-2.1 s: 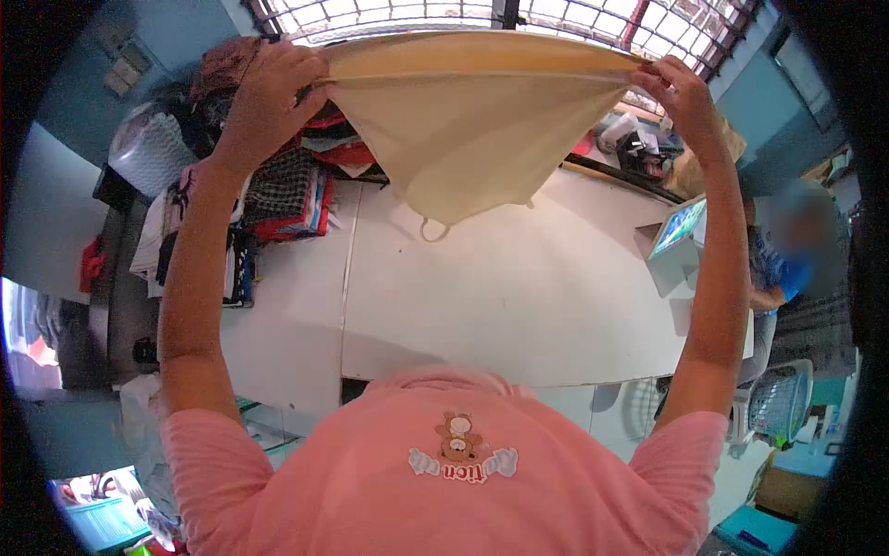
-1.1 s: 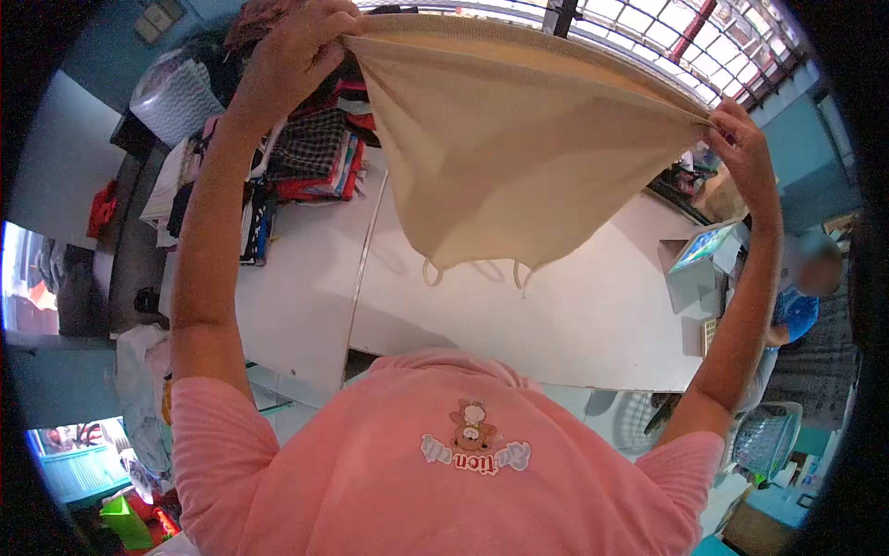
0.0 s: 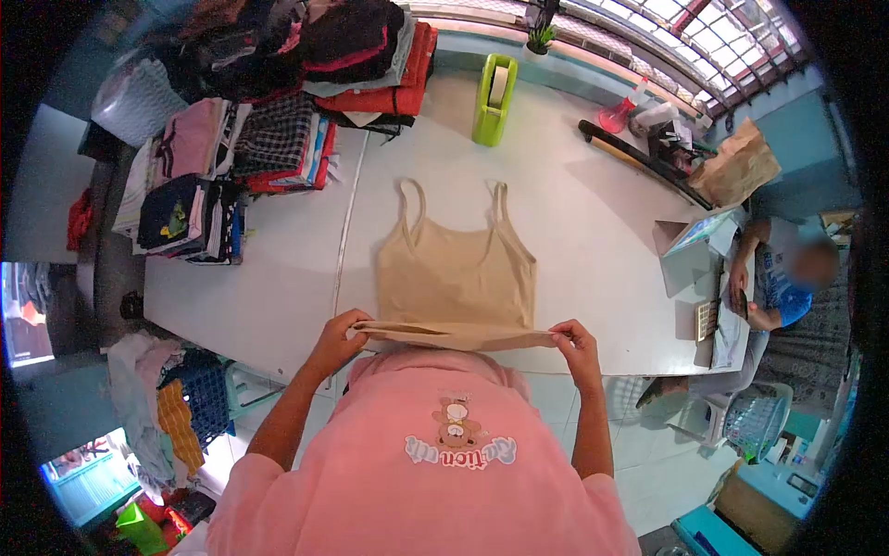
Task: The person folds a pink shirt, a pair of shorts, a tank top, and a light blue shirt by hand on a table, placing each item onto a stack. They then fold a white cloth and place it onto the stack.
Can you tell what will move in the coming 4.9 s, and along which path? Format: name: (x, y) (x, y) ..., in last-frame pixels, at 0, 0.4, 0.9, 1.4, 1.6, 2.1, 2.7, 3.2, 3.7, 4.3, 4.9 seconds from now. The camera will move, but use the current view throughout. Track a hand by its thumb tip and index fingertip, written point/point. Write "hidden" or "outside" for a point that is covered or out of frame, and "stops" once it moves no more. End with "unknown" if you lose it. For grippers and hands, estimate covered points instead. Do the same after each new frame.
beige tank top: (456, 285) (460, 254) (455, 234) (449, 227) (458, 242) (456, 211) (436, 207) (439, 247) (443, 270) (442, 260) (132, 186)
left hand: (366, 335)/(369, 325) (366, 223)/(362, 208) (385, 296)/(392, 277) (364, 245)/(362, 239) (355, 204)/(347, 195) (438, 250)/(437, 227) (373, 202)/(369, 189) (394, 289)/(395, 276) (409, 244)/(403, 225) (413, 276)/(405, 244) (267, 342)/(251, 329)
right hand: (555, 336)/(554, 332) (555, 213)/(555, 207) (522, 297)/(519, 281) (550, 265)/(547, 256) (564, 228)/(556, 217) (462, 243)/(450, 223) (499, 194)/(498, 185) (485, 284)/(483, 274) (482, 253)/(492, 242) (461, 248)/(469, 237) (137, 169)/(146, 146)

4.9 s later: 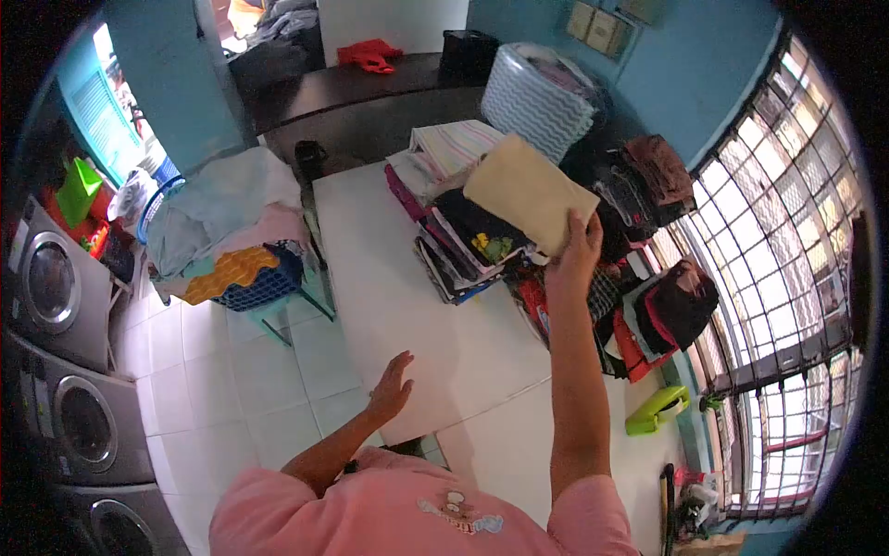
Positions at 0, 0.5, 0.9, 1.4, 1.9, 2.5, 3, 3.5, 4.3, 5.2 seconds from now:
beige tank top: (529, 192) (495, 215) stops
light blue shirt: (215, 206) (215, 206) (215, 206) (215, 206) (215, 206) (215, 206) (208, 214) (196, 179) (249, 120) (184, 179)
left hand: (412, 383)/(412, 360) (349, 419)/(340, 399) (329, 440)/(318, 420) (208, 408)/(198, 392) (168, 322)/(163, 310) (160, 233)/(159, 224) (211, 226)/(217, 219) (250, 186)/(257, 178) (155, 102)/(165, 90) (138, 134)/(143, 120)
right hand: (573, 218)/(583, 209) (509, 308)/(513, 295) unknown

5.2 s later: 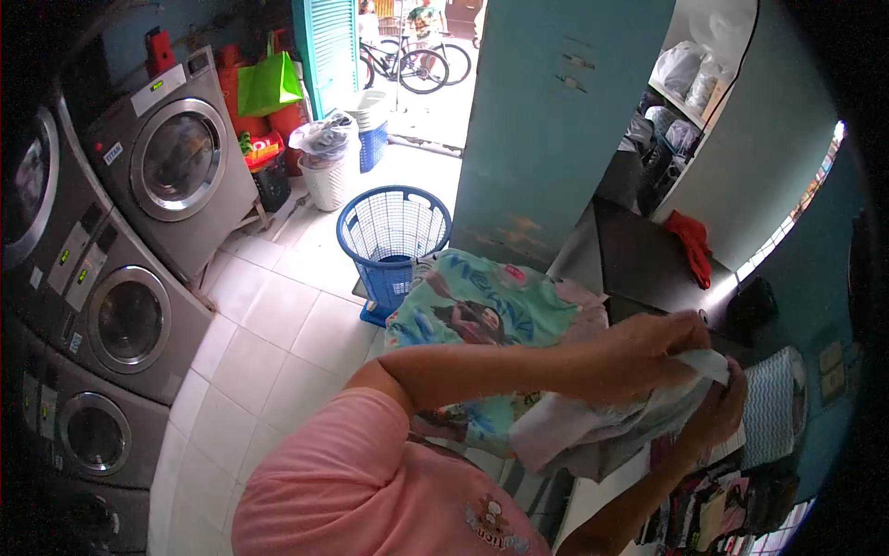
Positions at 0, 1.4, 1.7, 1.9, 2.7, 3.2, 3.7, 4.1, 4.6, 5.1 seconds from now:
light blue shirt: (618, 421) outside outside outside outside outside outside outside outside outside
left hand: (681, 377)/(696, 350) (569, 514)/(593, 502) (452, 517)/(464, 512) (479, 510)/(502, 501) (444, 551)/(462, 538) outside outside outside (491, 548)/outside outside
right hand: (724, 377)/(730, 365) outside outside outside outside outside outside outside outside outside

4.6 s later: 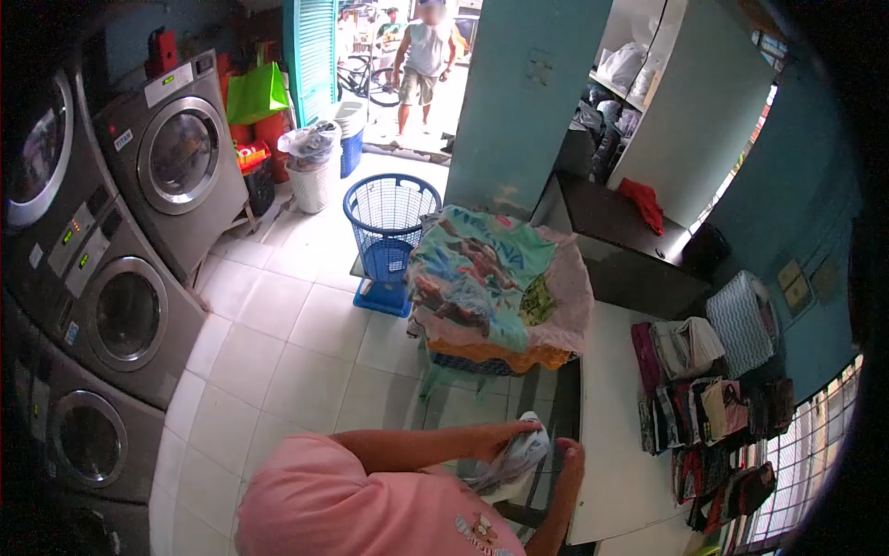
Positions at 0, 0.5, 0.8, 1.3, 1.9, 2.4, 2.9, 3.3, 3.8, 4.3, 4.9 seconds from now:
light blue shirt: (514, 459) (506, 455) (535, 466) (536, 454) (539, 451) (528, 446) (535, 479) (549, 504) (549, 525) (569, 506) (603, 407)
left hand: (536, 424)/(540, 445) (536, 449)/(541, 459) (544, 459)/(550, 467) (542, 458)/(550, 460) (545, 449)/(555, 455) (531, 457)/(533, 459) (530, 459)/(545, 458) (553, 486)/(563, 495) (543, 485)/(538, 492) (593, 301)/(597, 277) (553, 112)/(549, 81)
right hand: (562, 451)/(563, 443) (557, 457)/(557, 451) (529, 464)/(535, 459) (542, 445)/(555, 435) (582, 444)/(575, 428) (568, 453)/(569, 454) (564, 487)/(579, 480) (536, 517)/(552, 508) (574, 548)/(582, 542) (608, 512)/(601, 517) (643, 411)/(646, 410)

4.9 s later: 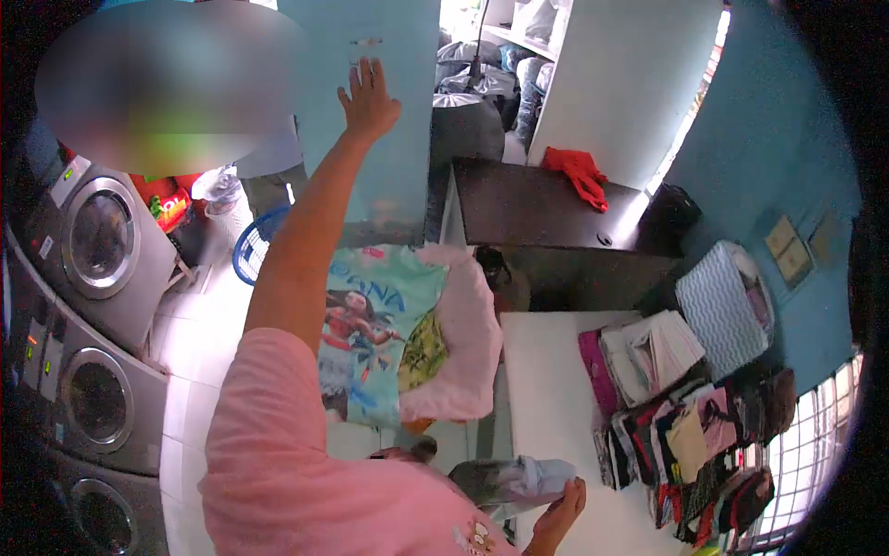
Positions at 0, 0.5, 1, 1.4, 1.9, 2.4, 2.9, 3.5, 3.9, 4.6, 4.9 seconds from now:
light blue shirt: (514, 481) (528, 427) (526, 441) (584, 475) outside outside outside outside outside outside outside
left hand: (391, 100)/(373, 61) (393, 72)/(373, 40) (387, 73)/(370, 44) (641, 338)/(657, 298) outside unknown
right hand: (567, 487)/(578, 478) (574, 441)/(579, 438) (572, 452)/(573, 448) (603, 479)/(596, 483) outside outside unknown

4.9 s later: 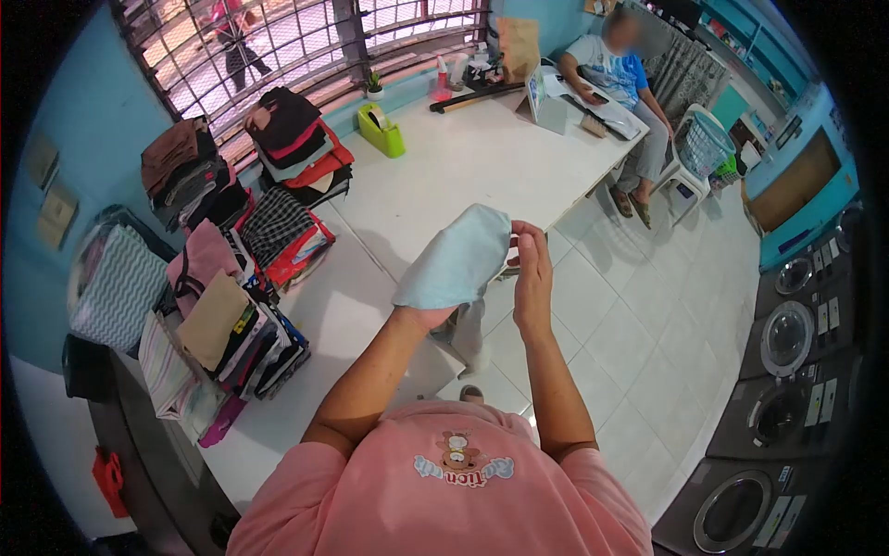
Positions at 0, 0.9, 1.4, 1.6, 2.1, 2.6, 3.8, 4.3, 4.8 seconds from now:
light blue shirt: (456, 264) (505, 220) (474, 249) (444, 289) (431, 293) (394, 332) (310, 342) (346, 342) (351, 363)
left hand: (463, 232)/(484, 222) (395, 268)/(413, 260) (402, 269)/(405, 269) (397, 268)/(394, 268) (381, 265)/(388, 260) (321, 323)/(303, 309) (322, 327)/(319, 315) (362, 314)/(353, 311) (353, 344)/(353, 337)
right hand: (522, 234)/(511, 230) (606, 63)/(590, 53) (564, 134)/(579, 120) (492, 214)/(484, 210) (499, 256)/(499, 249) (467, 295)/(474, 294) (327, 307)/(325, 302) (361, 311)/(357, 306) (353, 341)/(350, 335)

